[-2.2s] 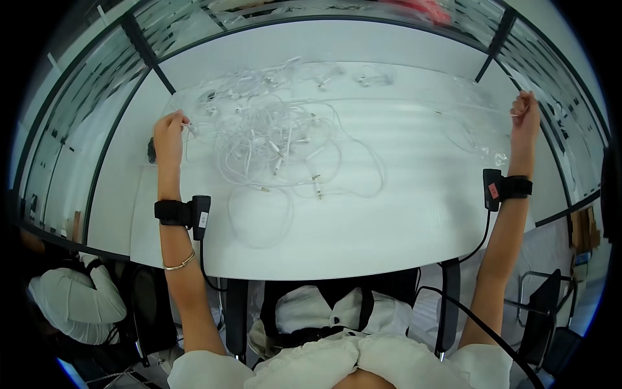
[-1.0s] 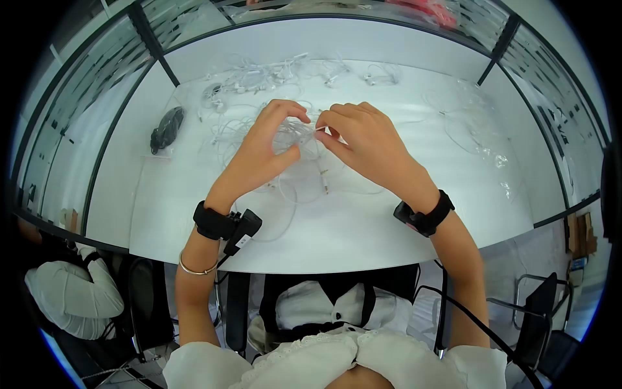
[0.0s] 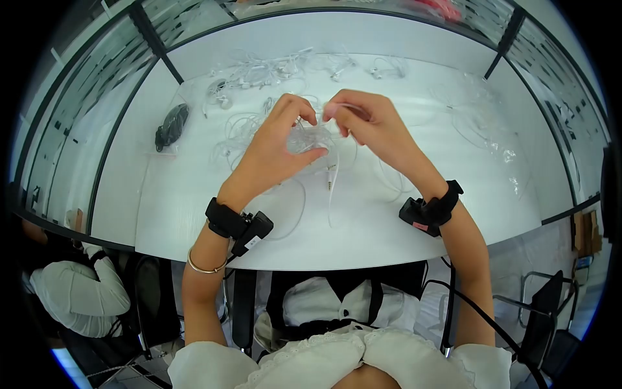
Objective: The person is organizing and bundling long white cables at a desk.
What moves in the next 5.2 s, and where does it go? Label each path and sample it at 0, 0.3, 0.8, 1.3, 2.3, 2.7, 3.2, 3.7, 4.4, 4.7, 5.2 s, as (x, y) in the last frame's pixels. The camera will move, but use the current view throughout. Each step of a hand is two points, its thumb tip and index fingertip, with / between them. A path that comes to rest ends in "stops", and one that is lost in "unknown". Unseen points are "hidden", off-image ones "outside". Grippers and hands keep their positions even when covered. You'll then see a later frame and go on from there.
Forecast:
tangled bunch of white earphone cables: (301, 144) (303, 147) (301, 147) (251, 118) (282, 152) (291, 126) (286, 127) (312, 152) (312, 151) (322, 158) (321, 159)
single white earphone cable: (342, 107) (342, 99) (458, 44) (487, 33) (372, 125) (360, 131) (382, 131) (376, 149) (370, 119) (376, 138) (382, 83)
left hand: (320, 150)/(315, 125) (319, 156)/(317, 130) (296, 125)/(289, 111) (219, 74)/(214, 79) (291, 105)/(290, 115) (303, 122)/(296, 94) (259, 104)/(256, 76) (305, 144)/(307, 124) (297, 119)/(300, 101) (319, 137)/(325, 99) (309, 127)/(308, 120)
right hand: (333, 108)/(331, 117) (345, 95)/(334, 110) (515, 59)/(494, 54) (542, 64)/(523, 56) (353, 131)/(351, 111) (335, 104)/(338, 121) (368, 84)/(366, 99) (354, 129)/(366, 130) (352, 119)/(357, 127) (359, 108)/(352, 120) (407, 66)/(403, 90)

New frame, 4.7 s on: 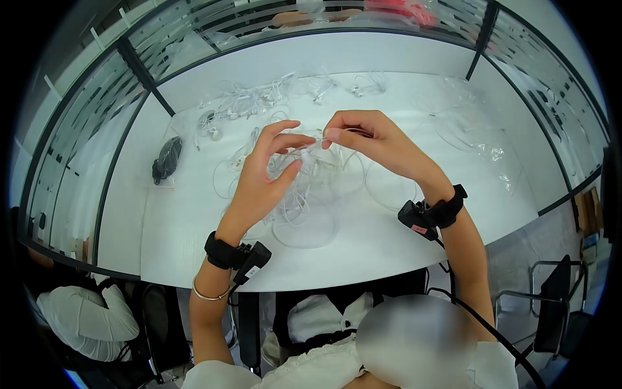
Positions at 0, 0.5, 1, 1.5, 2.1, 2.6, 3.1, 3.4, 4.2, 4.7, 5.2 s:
tangled bunch of white earphone cables: (303, 183) (304, 183) (305, 193) (304, 196) (300, 192) (298, 190) (306, 191) (297, 183) (354, 181) (348, 193) (359, 196)
single white earphone cable: (358, 156) (359, 101) (344, 112) (332, 170) (339, 147) (364, 100) hidden hidden (423, 153) (423, 153) (425, 159)
left hand: (299, 163)/(301, 128) (290, 155)/(289, 148) (299, 171)/(296, 159) (296, 165)/(293, 155) (275, 157)/(279, 156) (274, 147)/(276, 139) (289, 155)/(290, 149) (261, 131)/(260, 130) (79, 67)/(79, 70) (98, 21)/(100, 23) (145, 125)/(146, 128)
right hand: (332, 133)/(328, 145) (373, 87)/(373, 110) (349, 107)/(343, 124) (326, 164)/(326, 170) (338, 149)/(344, 150) (362, 103)/(365, 98) (317, 139)/(295, 125) (320, 154)/(326, 154) (416, 127)/(425, 136) (349, 153)/(346, 142) (458, 21)/(443, 47)

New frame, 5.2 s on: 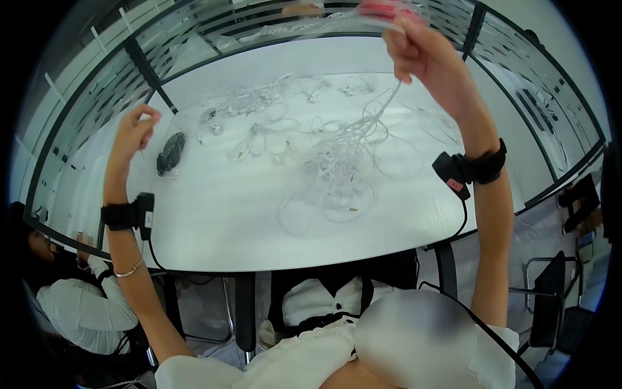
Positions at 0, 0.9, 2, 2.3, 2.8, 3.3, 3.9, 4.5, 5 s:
tangled bunch of white earphone cables: (338, 165) (333, 160) (330, 180) (334, 177) (331, 175) (334, 172) (326, 163) (315, 149) (325, 173)
left hand: (157, 116)/(157, 119) (225, 98)/(234, 93) (320, 149)/(306, 146) (324, 150)/(317, 149) (315, 141)/(308, 144) (324, 158)/(322, 144) (298, 132)/(292, 129) (238, 110)/(236, 109) (307, 135)/(311, 115)
right hand: (411, 26)/(403, 47) (259, 66)/(262, 75) (331, 150)/(330, 145) (336, 142)/(339, 144) (336, 147)/(334, 136) (347, 119)/(346, 116) (357, 109)/(359, 105) (381, 92)/(381, 90) (335, 128)/(335, 124)

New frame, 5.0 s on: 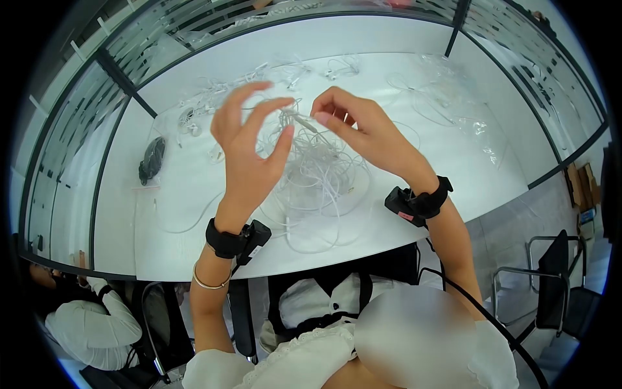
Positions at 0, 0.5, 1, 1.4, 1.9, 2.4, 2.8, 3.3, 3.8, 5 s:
tangled bunch of white earphone cables: (313, 170) (309, 178) (285, 160) (309, 167) (313, 165) (304, 165) (262, 153) (280, 161) (271, 160) (277, 167)
single white earphone cable: hidden hidden hidden (363, 91) (335, 139) (305, 128) (420, 118) (415, 68) (452, 52) (423, 97)
left hand: (288, 129)/(289, 105) (278, 121)/(279, 119) (238, 110)/(244, 116) (272, 115)/(283, 118) (293, 145)/(296, 120) (301, 142)/(290, 107) (230, 112)/(210, 97) (268, 130)/(260, 115) (275, 130)/(255, 133) (264, 148)/(268, 116)
right hand: (319, 118)/(320, 113) (315, 160)/(314, 157) (344, 190)/(343, 186) (370, 84)/(363, 99) (334, 142)/(334, 137) (316, 134)/(305, 131) (421, 56)/(425, 75) (460, 43)/(464, 69) (498, 33)/(492, 45) (447, 60)/(451, 72)

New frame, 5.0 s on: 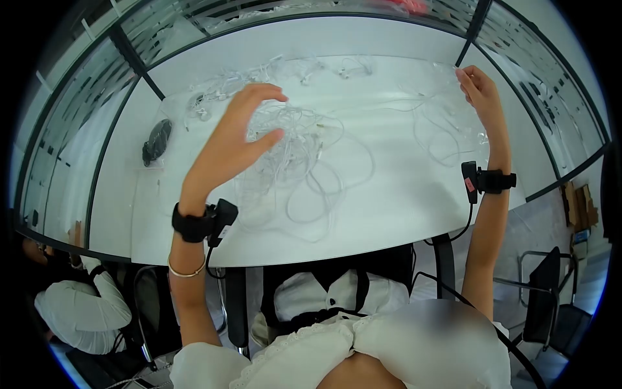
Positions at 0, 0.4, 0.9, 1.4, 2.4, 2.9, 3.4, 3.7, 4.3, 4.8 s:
tangled bunch of white earphone cables: (287, 156) (289, 155) (268, 140) (276, 162) (302, 175) (306, 174) (304, 174) (306, 173) (312, 166) (305, 166)
single white earphone cable: (432, 102) (434, 105) (430, 100) (420, 107) (303, 121) (317, 126) (312, 122) (312, 119) (324, 108) (311, 112)
left hand: (276, 135)/(283, 104) (286, 139)/(279, 123) (228, 92)/(217, 107) (253, 97)/(253, 111) (284, 145)/(281, 133) (287, 143)/(281, 134) (287, 149)/(284, 133) (290, 152)/(287, 141) (288, 149)/(295, 132) (285, 132)/(281, 128)
right hand: (459, 70)/(461, 82) (458, 90)/(465, 98) (438, 95)/(448, 104) (350, 114)/(342, 105) (301, 126)/(304, 127) (302, 131)/(307, 132) (305, 131)/(308, 133) (304, 126)/(305, 128) (316, 115)/(319, 116) (312, 116)/(313, 124)

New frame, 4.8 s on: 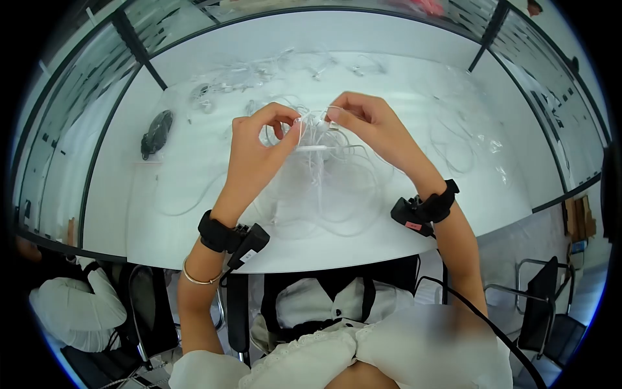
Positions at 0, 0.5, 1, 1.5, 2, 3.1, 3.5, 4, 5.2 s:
tangled bunch of white earphone cables: (316, 165) (311, 168) (311, 167) (303, 164) (272, 144) (266, 149) (266, 149) (266, 149) hidden
single white earphone cable: (330, 109) (324, 111) (377, 93) (458, 102) (461, 70) (342, 86) (332, 94) (310, 119) (406, 146)
left hand: (302, 129)/(298, 125) (294, 125)/(292, 113) (315, 139)/(314, 129) (303, 141)/(284, 130) (249, 120)/(256, 91) (63, 159)/(65, 165) (46, 197)/(48, 204) (43, 211)/(46, 219) (316, 128)/(347, 137)
right hand: (334, 113)/(333, 122) (332, 119)/(331, 126) (393, 88)/(385, 103) (478, 68)/(458, 74) (504, 37)/(473, 37) (439, 104)/(435, 109) (490, 99)/(485, 97) (516, 116)/(507, 123) (446, 92)/(388, 185)

